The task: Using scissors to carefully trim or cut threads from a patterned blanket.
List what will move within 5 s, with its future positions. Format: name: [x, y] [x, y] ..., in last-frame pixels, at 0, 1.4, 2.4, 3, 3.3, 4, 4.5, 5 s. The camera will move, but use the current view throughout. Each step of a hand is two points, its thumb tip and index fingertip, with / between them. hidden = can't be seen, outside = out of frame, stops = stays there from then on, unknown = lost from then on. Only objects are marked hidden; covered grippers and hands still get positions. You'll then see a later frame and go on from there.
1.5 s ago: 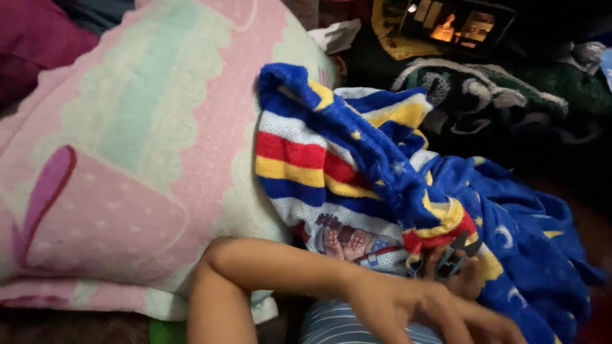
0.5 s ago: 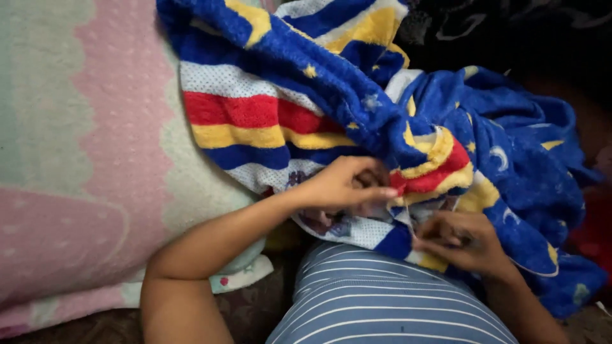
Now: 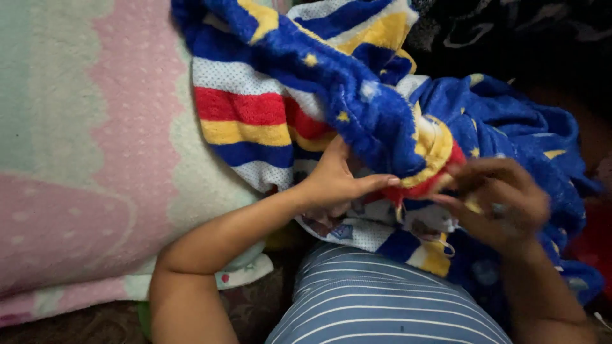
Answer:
blue patterned fleece blanket: [387, 129] [410, 131] [420, 125] [420, 125] [419, 127] [410, 146] [411, 140] [413, 135]
small teal-handled thread scissors: [499, 210] [446, 187] [428, 210] [429, 208] [427, 206] [460, 216] [452, 210] [469, 208]
left hand: [396, 179]/[379, 127] [410, 174]/[400, 164] [413, 195]/[413, 186] [412, 198]/[415, 187] [410, 200]/[413, 189] [415, 221]/[413, 217] [418, 209]/[413, 202] [418, 201]/[416, 195]
right hand: [433, 201]/[462, 208] [406, 183]/[440, 192] [439, 212]/[419, 234] [434, 210]/[422, 232] [432, 206]/[429, 234] [424, 215]/[446, 203] [412, 209]/[436, 194] [439, 215]/[442, 206]

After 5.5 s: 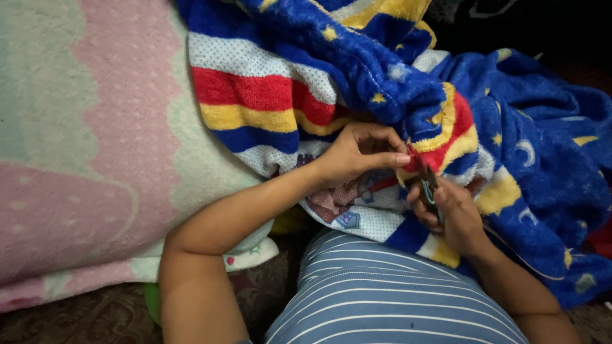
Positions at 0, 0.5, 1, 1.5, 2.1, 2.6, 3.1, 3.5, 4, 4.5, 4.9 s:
blue patterned fleece blanket: [406, 107] [406, 106] [407, 106] [410, 103] [403, 121] [403, 119] [404, 111] [404, 112] [403, 115] [400, 117] [398, 123]
small teal-handled thread scissors: [428, 189] [426, 187] [428, 185] [430, 173] [455, 187] [463, 179] [431, 198] [429, 194] [427, 186] [459, 205] [449, 199]
left hand: [410, 160]/[412, 153] [408, 155]/[410, 151] [407, 166]/[411, 158] [411, 160]/[414, 154] [411, 188]/[408, 187] [414, 185]/[404, 186] [407, 166]/[407, 163] [404, 164]/[406, 158] [406, 172]/[406, 165] [407, 186]/[405, 181] [416, 205]/[402, 191]
right hand: [439, 188]/[409, 198] [436, 187]/[412, 199] [434, 189]/[418, 203] [435, 176]/[430, 198] [417, 195]/[443, 171] [428, 181]/[438, 175] [448, 198]/[419, 225] [439, 189]/[416, 211] [431, 188]/[424, 206] [444, 210]/[438, 205] [420, 188]/[431, 179]

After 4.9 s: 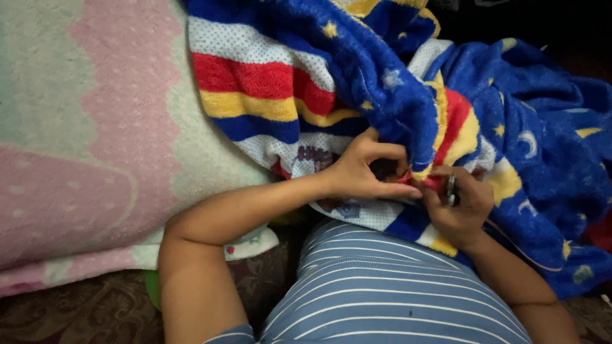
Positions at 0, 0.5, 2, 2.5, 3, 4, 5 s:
small teal-handled thread scissors: [451, 190] [465, 174] [430, 182] [428, 174] [433, 175] [460, 181] [428, 181]
left hand: [419, 195]/[405, 182] [417, 167]/[409, 167] [410, 152]/[412, 144] [410, 156]/[413, 147] [408, 157]/[413, 151] [411, 177]/[400, 175] [409, 152]/[407, 149]
right hand: [423, 179]/[433, 170] [433, 177]/[439, 164] [436, 180]/[421, 198] [430, 176]/[425, 199] [440, 175]/[426, 200] [425, 173]/[432, 173] [436, 175]/[414, 187]

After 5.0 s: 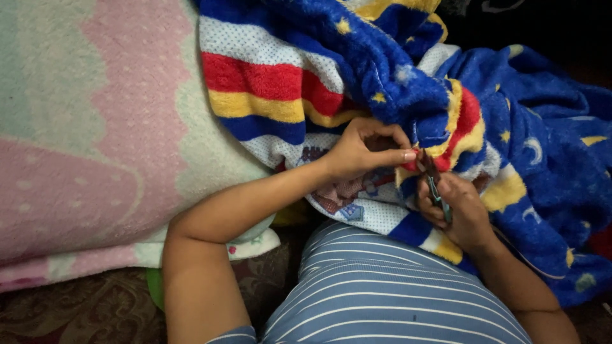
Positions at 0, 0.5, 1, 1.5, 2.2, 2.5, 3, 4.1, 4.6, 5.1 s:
small teal-handled thread scissors: [433, 185] [444, 189] [437, 188] [436, 186] [434, 178] [433, 177] [436, 182] [457, 186] [462, 193] [432, 182]
left hand: [416, 156]/[414, 153] [417, 155]/[418, 150] [419, 155]/[419, 148] [418, 159]/[420, 150] [418, 165]/[416, 156] [416, 167]/[415, 159] [417, 167]/[415, 159] [420, 191]/[410, 179] [417, 156]/[410, 152] [414, 152]/[411, 143]
right hand: [441, 179]/[419, 191] [454, 182]/[431, 203] [445, 184]/[432, 206] [441, 185]/[429, 201] [438, 176]/[428, 200] [437, 176]/[430, 201] [441, 175]/[432, 201] [423, 181]/[440, 172] [463, 197]/[433, 184] [446, 176]/[416, 193]

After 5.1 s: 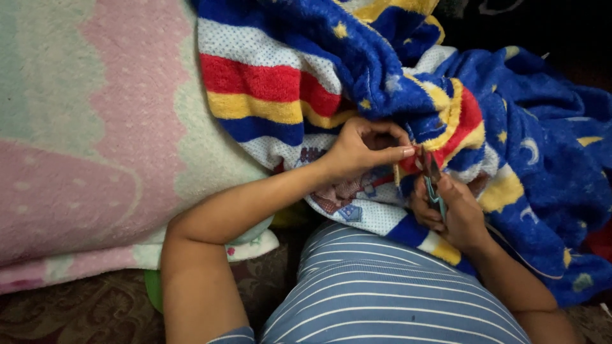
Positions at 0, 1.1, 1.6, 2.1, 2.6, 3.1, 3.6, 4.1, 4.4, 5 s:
blue patterned fleece blanket: [403, 115] [402, 115] [402, 114] [402, 114] [403, 114] [401, 115] [401, 116] [404, 118] [406, 129] [401, 121]
small teal-handled thread scissors: [431, 183] [432, 184] [432, 184] [430, 184] [431, 181] [428, 177] [427, 176] [458, 199] [457, 192] [461, 195]
left hand: [413, 153]/[410, 144] [413, 151]/[412, 144] [414, 153]/[414, 144] [413, 154]/[414, 145] [414, 157]/[416, 147] [414, 160]/[416, 151] [411, 160]/[413, 151] [413, 174]/[413, 167] [413, 200]/[406, 193] [415, 172]/[412, 171]
right hand: [445, 177]/[415, 194] [444, 182]/[425, 205] [441, 180]/[424, 203] [440, 181]/[426, 203] [438, 180]/[425, 201] [435, 177]/[426, 202] [434, 179]/[428, 203] [441, 206]/[439, 195] [421, 182]/[436, 176] [432, 189]/[440, 179]

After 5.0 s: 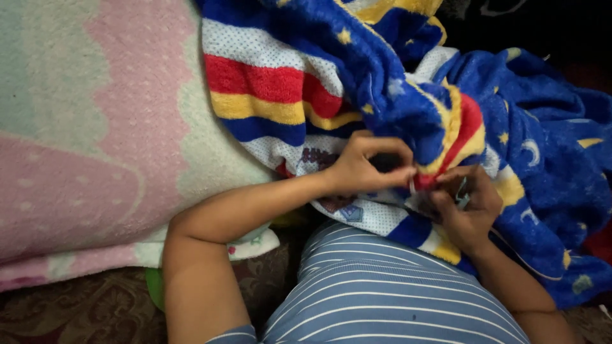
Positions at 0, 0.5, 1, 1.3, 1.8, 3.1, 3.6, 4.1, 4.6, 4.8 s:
small teal-handled thread scissors: [463, 194] [435, 184] [430, 184] [433, 183] [439, 184] [427, 176] [429, 176] stops
left hand: [418, 171]/[414, 170] [415, 157]/[411, 153] [414, 153]/[410, 145] [414, 152]/[410, 143] [413, 149]/[411, 140] [413, 153]/[412, 143] [413, 155]/[413, 146] stops
right hand: [434, 189]/[442, 178] [448, 178]/[410, 185] [443, 178]/[409, 188] [447, 176]/[411, 188] [452, 175]/[425, 197] [433, 180]/[420, 195] [435, 175]/[420, 194] [434, 175]/[427, 197] [433, 175]/[430, 201] [436, 172]/[433, 198]

